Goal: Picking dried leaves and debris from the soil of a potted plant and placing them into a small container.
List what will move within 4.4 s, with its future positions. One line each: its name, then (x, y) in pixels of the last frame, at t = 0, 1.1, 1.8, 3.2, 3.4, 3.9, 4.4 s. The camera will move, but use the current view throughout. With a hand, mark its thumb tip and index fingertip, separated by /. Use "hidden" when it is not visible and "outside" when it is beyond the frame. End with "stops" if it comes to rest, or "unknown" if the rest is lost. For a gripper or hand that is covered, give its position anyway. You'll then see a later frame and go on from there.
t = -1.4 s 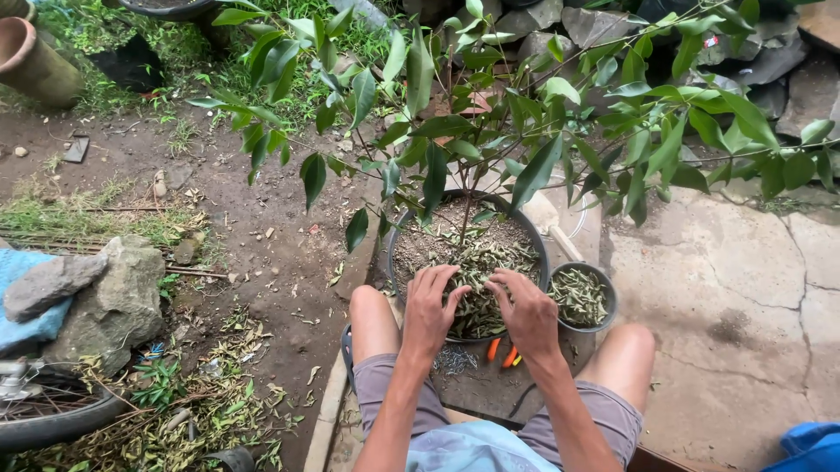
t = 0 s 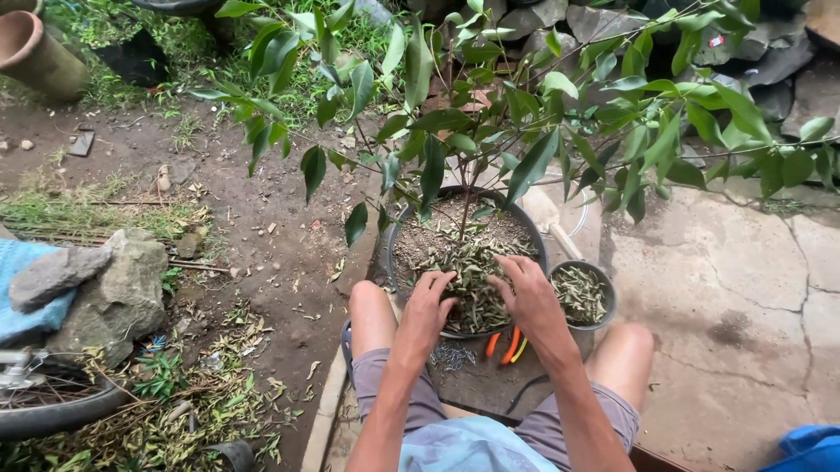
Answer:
left hand: (456, 303)/(455, 275) (458, 298)/(454, 279) (473, 307)/(464, 276) (457, 296)/(461, 268) (454, 292)/(457, 272) (456, 322)/(451, 295) (449, 309)/(452, 292)
right hand: (491, 279)/(493, 257) (493, 282)/(494, 271) (614, 293)/(608, 280) (477, 286)/(473, 254) (480, 285)/(485, 256) (523, 277)/(523, 267) (593, 291)/(597, 268)

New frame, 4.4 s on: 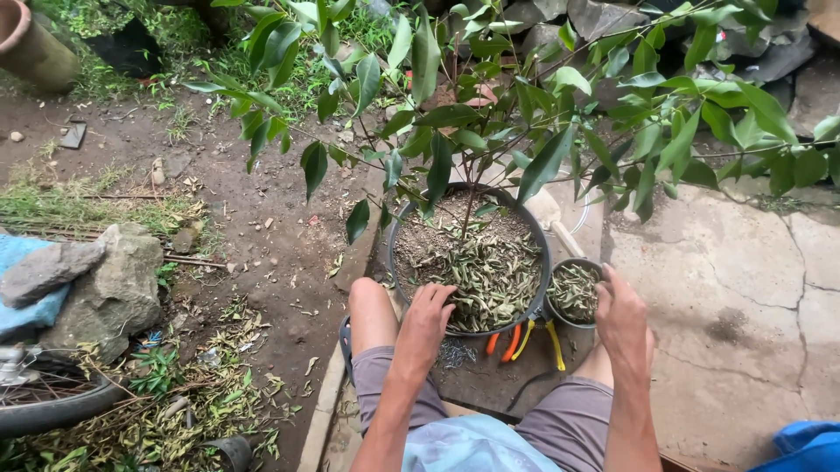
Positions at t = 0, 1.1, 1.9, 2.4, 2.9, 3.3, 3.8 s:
left hand: (452, 309)/(455, 292) (472, 305)/(470, 283) (474, 312)/(474, 277) (457, 290)/(456, 279) (451, 290)/(451, 282) (450, 292)/(451, 284) (464, 305)/(461, 287)
right hand: (597, 290)/(602, 267) (481, 270)/(481, 244) (487, 306)/(479, 271) (498, 281)/(491, 258) (499, 275)/(500, 265) (529, 271)/(528, 263) (580, 279)/(586, 264)

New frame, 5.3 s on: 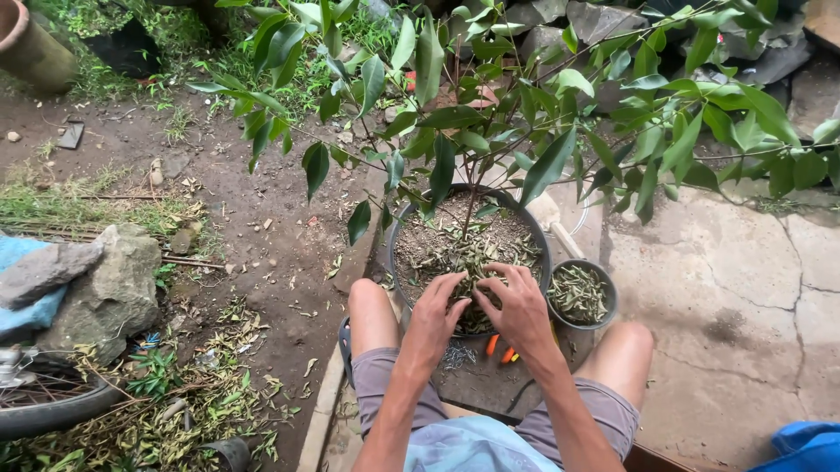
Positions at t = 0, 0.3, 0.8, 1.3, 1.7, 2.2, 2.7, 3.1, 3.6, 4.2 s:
left hand: (469, 303)/(467, 274) (469, 302)/(463, 276) (468, 299)/(461, 284) (466, 298)/(461, 285) (461, 298)/(457, 286) (465, 306)/(454, 282) (467, 320)/(455, 282) (455, 301)/(459, 279) stops
right hand: (476, 293)/(479, 286) (487, 286)/(489, 285) (488, 292)/(483, 274) (480, 294)/(479, 279) (505, 283)/(501, 276) (589, 286)/(602, 269) (476, 301)/(470, 282) (483, 315)/(489, 278) (487, 292)/(480, 278) (496, 291)/(493, 275)

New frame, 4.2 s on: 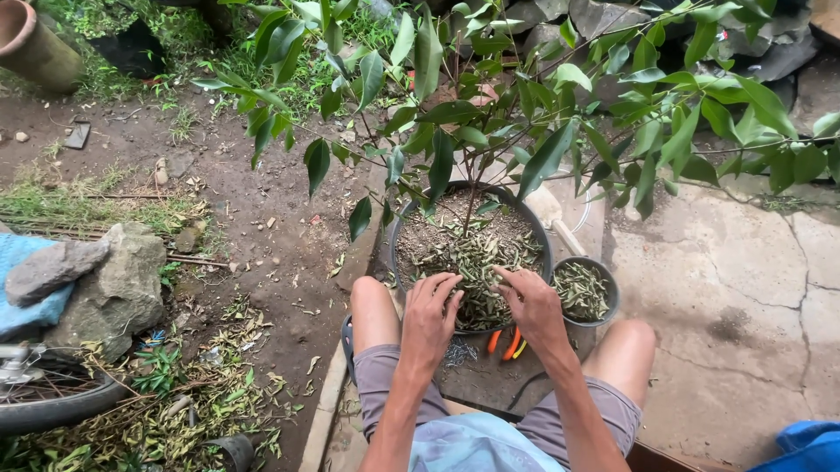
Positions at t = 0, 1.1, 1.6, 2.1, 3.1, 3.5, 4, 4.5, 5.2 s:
left hand: (460, 294)/(462, 280) (483, 313)/(468, 274) (468, 296)/(464, 272) (471, 295)/(476, 271) (458, 296)/(456, 286) (464, 296)/(456, 271) (466, 279)/(472, 265) (473, 302)/(469, 274) (457, 286)/(457, 261)
right hand: (497, 287)/(494, 272) (569, 278)/(571, 268) (499, 279)/(493, 268) (480, 289)/(482, 263) (526, 274)/(529, 268) (588, 282)/(598, 271) (477, 265)/(488, 237) (487, 319)/(487, 277) (495, 268)/(497, 256)

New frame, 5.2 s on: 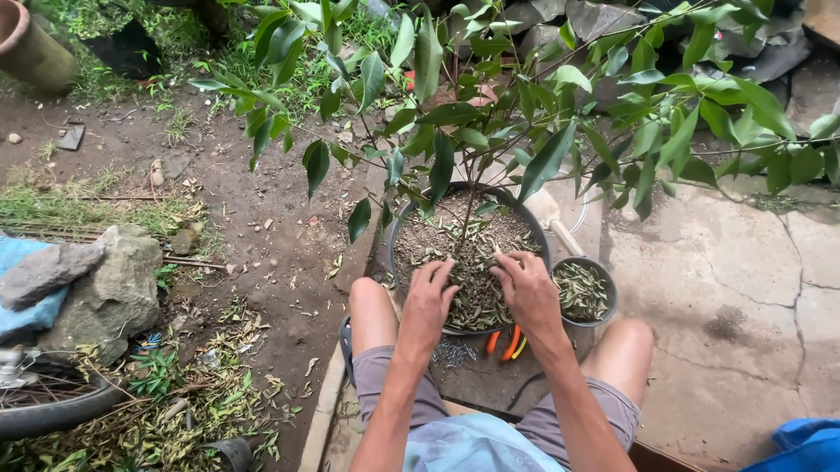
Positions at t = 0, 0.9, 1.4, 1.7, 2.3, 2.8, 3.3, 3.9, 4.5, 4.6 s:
left hand: (456, 288)/(455, 263) (451, 309)/(448, 294) (455, 310)/(448, 289) (460, 308)/(457, 281) (463, 307)/(464, 287) (462, 307)/(460, 294) (462, 305)/(459, 293) (470, 317)/(456, 284) (461, 310)/(459, 284) (462, 307)/(462, 282)
right hand: (494, 269)/(495, 258) (570, 273)/(574, 268) (595, 279)/(591, 269) (487, 308)/(491, 275) (474, 296)/(472, 280) (485, 283)/(489, 279) (489, 278)/(492, 282) (593, 294)/(596, 304) (588, 295)/(589, 277) (554, 288)/(554, 268)

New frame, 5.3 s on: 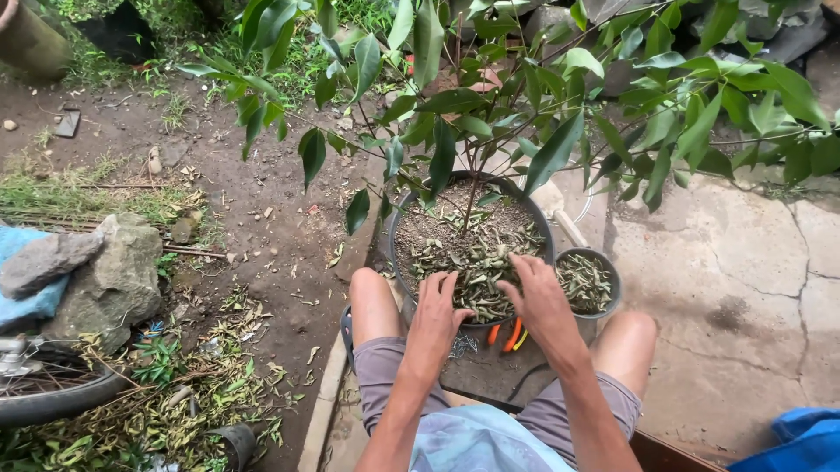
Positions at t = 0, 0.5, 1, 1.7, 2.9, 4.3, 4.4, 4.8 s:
left hand: (472, 315)/(458, 276) (471, 296)/(465, 275) (476, 317)/(467, 275) (454, 285)/(454, 269) (459, 290)/(458, 281) (463, 288)/(456, 264) (471, 287)/(468, 262) (458, 256)/(456, 238)
right hand: (498, 280)/(508, 255) (489, 286)/(500, 256) (477, 284)/(479, 259) (472, 290)/(476, 264) (501, 277)/(495, 270) (504, 256)/(507, 239) (490, 267)/(496, 248) (483, 267)/(478, 258)

